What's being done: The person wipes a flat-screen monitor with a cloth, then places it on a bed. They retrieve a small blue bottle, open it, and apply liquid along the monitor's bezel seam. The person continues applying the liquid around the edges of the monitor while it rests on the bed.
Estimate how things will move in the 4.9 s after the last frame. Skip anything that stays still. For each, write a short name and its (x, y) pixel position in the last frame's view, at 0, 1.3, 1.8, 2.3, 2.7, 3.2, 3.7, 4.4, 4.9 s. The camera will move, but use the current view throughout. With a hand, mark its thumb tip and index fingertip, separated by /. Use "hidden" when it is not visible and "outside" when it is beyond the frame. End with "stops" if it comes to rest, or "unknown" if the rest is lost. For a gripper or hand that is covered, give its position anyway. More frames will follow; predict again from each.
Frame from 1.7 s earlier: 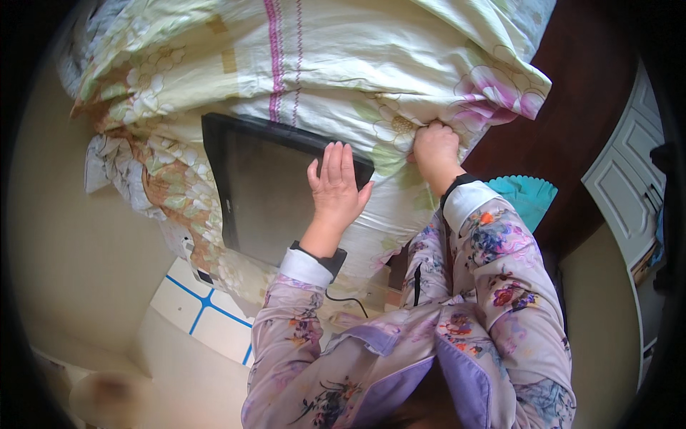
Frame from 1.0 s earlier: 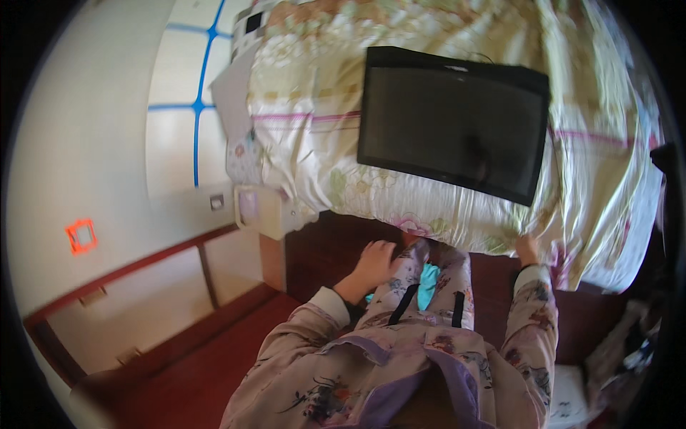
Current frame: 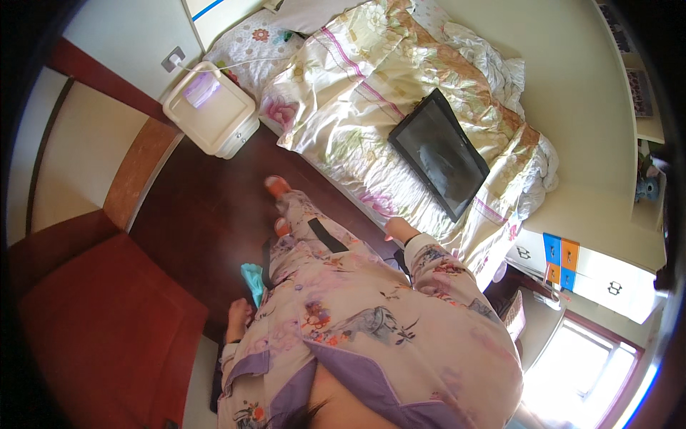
left hand: (244, 300)/(246, 306) (141, 278)/(145, 283) (97, 216)/(100, 221) (50, 183)/(53, 186) (47, 210)/(49, 211) (48, 237)/(50, 237) (35, 270)/(36, 269) (45, 327)/(45, 326) unknown
right hand: (387, 238)/(390, 233) (227, 174)/(237, 179) (155, 113)/(159, 117) (103, 91)/(106, 89) (71, 104)/(73, 103) unknown

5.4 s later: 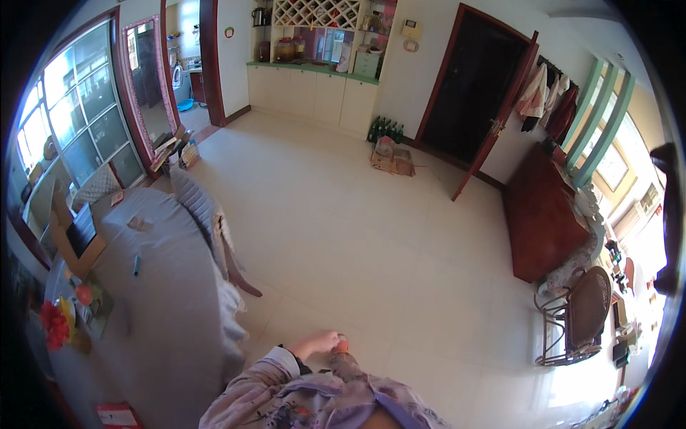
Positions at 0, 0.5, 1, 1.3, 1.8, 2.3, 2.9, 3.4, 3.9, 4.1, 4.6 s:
small blue nozzle bottle: hidden hidden (372, 29) (372, 29) (372, 29) (372, 29) (378, 30) (375, 25) (371, 74) (367, 84) (382, 101)
left hand: (339, 338)/(334, 344) (289, 260)/(287, 266) (319, 167)/(316, 171) (314, 148)/(312, 152) (328, 108)/(326, 111) (322, 103)/(321, 107) (316, 103)/(314, 105) (327, 92)/(325, 94) (352, 93)/(351, 95) (365, 90)/(364, 92) (381, 94)/(382, 98)
right hand: (396, 405)/(395, 405) (393, 233)/(393, 234) (380, 217)/(381, 220) (386, 164)/(386, 165) (379, 77)/(378, 79) (379, 35)/(380, 36) (376, 31)/(380, 32) (378, 25)/(381, 26) (370, 73)/(373, 75) (366, 79)/(369, 82) (383, 93)/(385, 97)

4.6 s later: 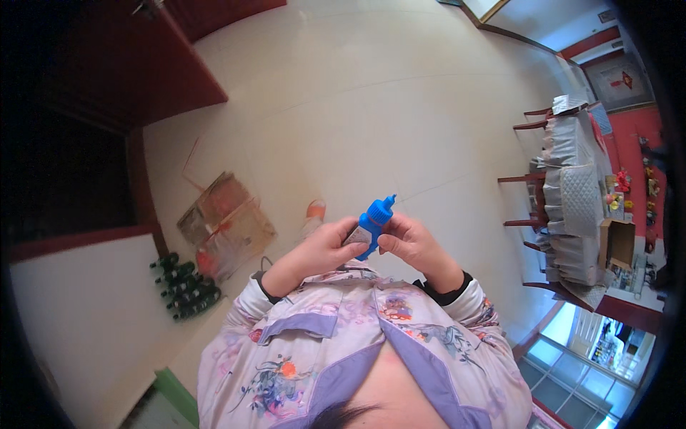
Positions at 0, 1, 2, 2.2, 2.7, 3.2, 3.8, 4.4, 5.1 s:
small blue nozzle bottle: (371, 226) (503, 48) (544, 36) (545, 32) (553, 29) (566, 43) (576, 47) (585, 60) (591, 61)
left hand: (367, 247)/(370, 235) (509, 44)/(505, 48) (547, 32)/(545, 36) (549, 27)/(548, 32) (557, 25)/(557, 30) (567, 43)/(566, 42) (578, 44)/(577, 47) (586, 60)/(585, 60) (592, 60)/(592, 63)
right hand: (377, 239)/(369, 225) (508, 32)/(514, 45) (547, 27)/(554, 36) (548, 24)/(554, 32) (558, 26)/(561, 31) (571, 36)/(572, 44) (579, 43)/(581, 47) (589, 56)/(589, 61) (593, 59)/(594, 61)

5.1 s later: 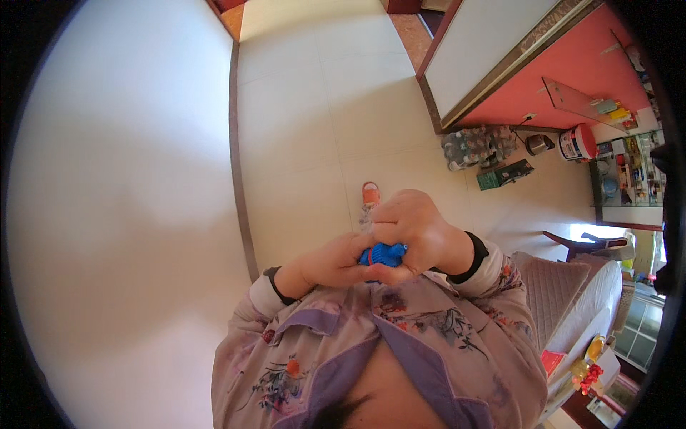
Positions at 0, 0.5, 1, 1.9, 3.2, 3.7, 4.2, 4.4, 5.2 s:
small blue nozzle bottle: (378, 256) (380, 50) outside outside outside outside outside outside outside
left hand: (381, 275)/(390, 251) (370, 64)/(391, 64) outside outside outside outside outside outside outside
right hand: (371, 267)/(391, 242) (376, 48)/(380, 32) outside outside outside outside outside outside outside

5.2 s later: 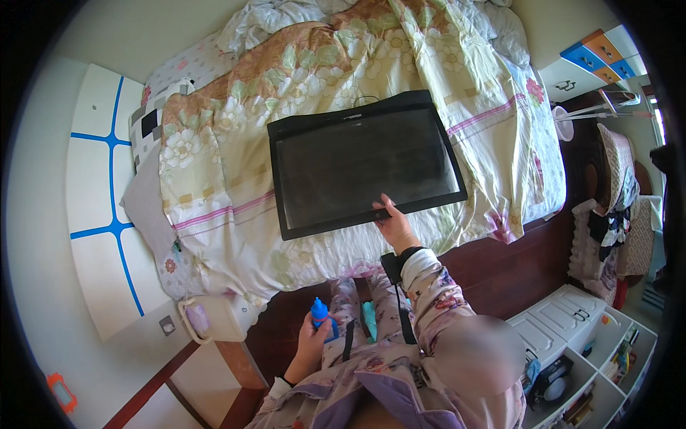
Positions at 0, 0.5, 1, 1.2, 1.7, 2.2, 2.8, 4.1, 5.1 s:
small blue nozzle bottle: (323, 320) (312, 313) (374, 272) (393, 268) (406, 256) (417, 248) (416, 245) (319, 213) (337, 230)
clear screen panel with black border: (367, 169) (397, 163) (512, 161) (512, 160) (500, 163) stops
left hand: (329, 321)/(326, 313) (318, 315)/(317, 307) (381, 273)/(377, 265) (401, 269)/(397, 261) (413, 262)/(408, 249) (423, 255)/(411, 244) (277, 272)/(271, 258) (293, 248)/(276, 243) (292, 248)/(275, 243)
right hand: (388, 201)/(382, 196) (445, 206)/(437, 190) (525, 195)/(521, 189) (522, 194)/(519, 190) (499, 201)/(493, 201) (435, 264)/(424, 233) (417, 256)/(412, 240) (319, 216)/(321, 212) (337, 240)/(335, 227)

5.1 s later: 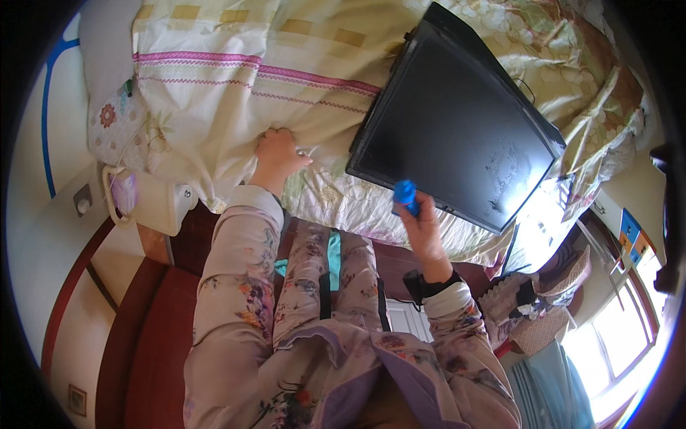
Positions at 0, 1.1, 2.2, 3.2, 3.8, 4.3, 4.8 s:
small blue nozzle bottle: (405, 198) (378, 215) (408, 184) (397, 139) (395, 139) (394, 141) (393, 148)
right hand: (396, 210)/(404, 194) (380, 225)/(389, 212) (403, 196)/(412, 185) (400, 139)/(397, 139) (398, 137)/(394, 139) (399, 139)/(394, 142) (397, 147)/(392, 148)

